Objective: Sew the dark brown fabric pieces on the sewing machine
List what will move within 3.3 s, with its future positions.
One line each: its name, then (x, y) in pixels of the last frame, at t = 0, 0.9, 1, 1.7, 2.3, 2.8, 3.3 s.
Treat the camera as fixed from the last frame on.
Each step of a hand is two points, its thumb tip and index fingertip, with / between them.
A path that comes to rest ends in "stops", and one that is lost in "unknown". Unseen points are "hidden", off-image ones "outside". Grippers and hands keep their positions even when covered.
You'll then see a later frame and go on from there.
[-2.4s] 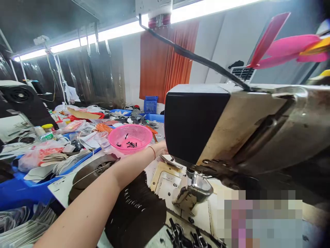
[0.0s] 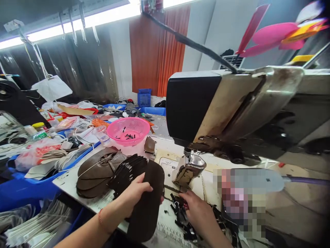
dark brown fabric piece: (147, 201) (171, 194) (170, 194) (170, 209) (174, 218) (177, 218) (176, 214)
red and black thread snips: (185, 205) (196, 209) (200, 210) (219, 211) (220, 211) (217, 210) (213, 205)
small black strap loop with metal ring: hidden (182, 205) (183, 205) (194, 205) (196, 207) (195, 208) (192, 205)
left hand: (153, 191)/(158, 181) (179, 200)/(177, 200) (180, 201)/(176, 199) (178, 186)/(177, 195) (191, 208)/(185, 201) (193, 209)/(187, 200) (188, 203)/(187, 197)
right hand: (192, 205)/(178, 196) (182, 204)/(183, 206) (185, 203)/(186, 204) (199, 205)/(198, 210) (200, 204)/(202, 215) (198, 204)/(201, 215) (195, 199)/(198, 210)

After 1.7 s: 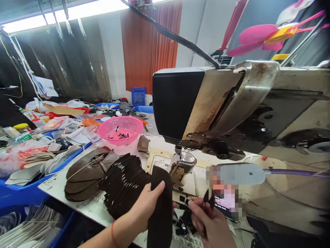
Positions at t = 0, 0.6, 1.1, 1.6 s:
dark brown fabric piece: (161, 207) (165, 215) (167, 215) (166, 211)
red and black thread snips: (207, 205) (208, 205) (205, 204) (202, 200)
left hand: (168, 183)/(168, 192) (180, 205)/(176, 198) (183, 205)/(178, 197) (178, 200)/(177, 193)

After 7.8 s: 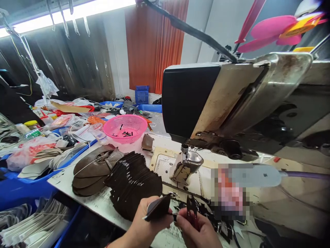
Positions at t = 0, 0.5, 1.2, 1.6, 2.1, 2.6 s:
dark brown fabric piece: (158, 207) (155, 196) (155, 196) (158, 196) (159, 191) (169, 154)
red and black thread snips: (192, 213) (192, 215) (203, 209) (201, 209) (200, 206) hidden
small black strap loop with metal ring: (174, 218) (174, 222) (181, 208) (180, 208) (179, 206) (183, 165)
left hand: (175, 219)/(169, 216) (164, 188)/(166, 189) (173, 204)/(169, 192) (175, 210)/(168, 192) (176, 203)/(171, 189) (181, 163)/(180, 159)
right hand: (177, 213)/(176, 220) (176, 219)/(178, 223) (185, 204)/(184, 208) (182, 205)/(182, 210) (182, 200)/(183, 206) (199, 174)/(183, 166)

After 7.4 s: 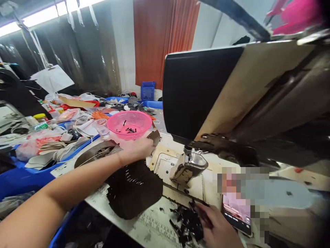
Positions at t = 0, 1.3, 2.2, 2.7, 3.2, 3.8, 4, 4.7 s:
dark brown fabric piece: hidden hidden hidden hidden (147, 202) (164, 217) (164, 218) (166, 208)
red and black thread snips: hidden (199, 226) (195, 220) (201, 221) (208, 221) (208, 207) (205, 206) (204, 196)
small black strap loop with metal ring: hidden (176, 206) (179, 222) (174, 222) (188, 215) (185, 207) (184, 208) (183, 199)
left hand: (155, 150)/(153, 150) (178, 210)/(180, 199) (178, 226)/(178, 223) (170, 215)/(168, 209) (155, 187)/(152, 187) (180, 209)/(179, 202) (180, 209)/(179, 202) (180, 201)/(179, 194)
right hand: (204, 215)/(194, 203) (179, 215)/(178, 209) (176, 223)/(179, 221) unknown

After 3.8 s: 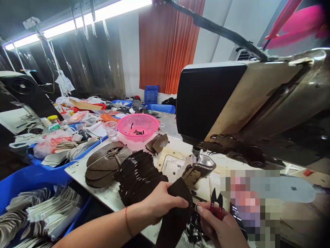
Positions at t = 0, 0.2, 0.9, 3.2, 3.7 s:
dark brown fabric piece: (175, 214) (175, 214) (176, 205) (183, 211) (182, 222)
red and black thread snips: (216, 206) (214, 205) (213, 195) (225, 218) hidden
small black strap loop with metal ring: (194, 206) (194, 206) (192, 198) hidden (194, 222)
left hand: (190, 206)/(188, 200) (190, 206)/(189, 200) (190, 198)/(188, 192) (187, 202)/(189, 204) (187, 225)/(186, 237)
right hand: (197, 202)/(197, 210) (195, 201)/(196, 210) (194, 195)/(195, 197) (228, 218)/(224, 203) unknown

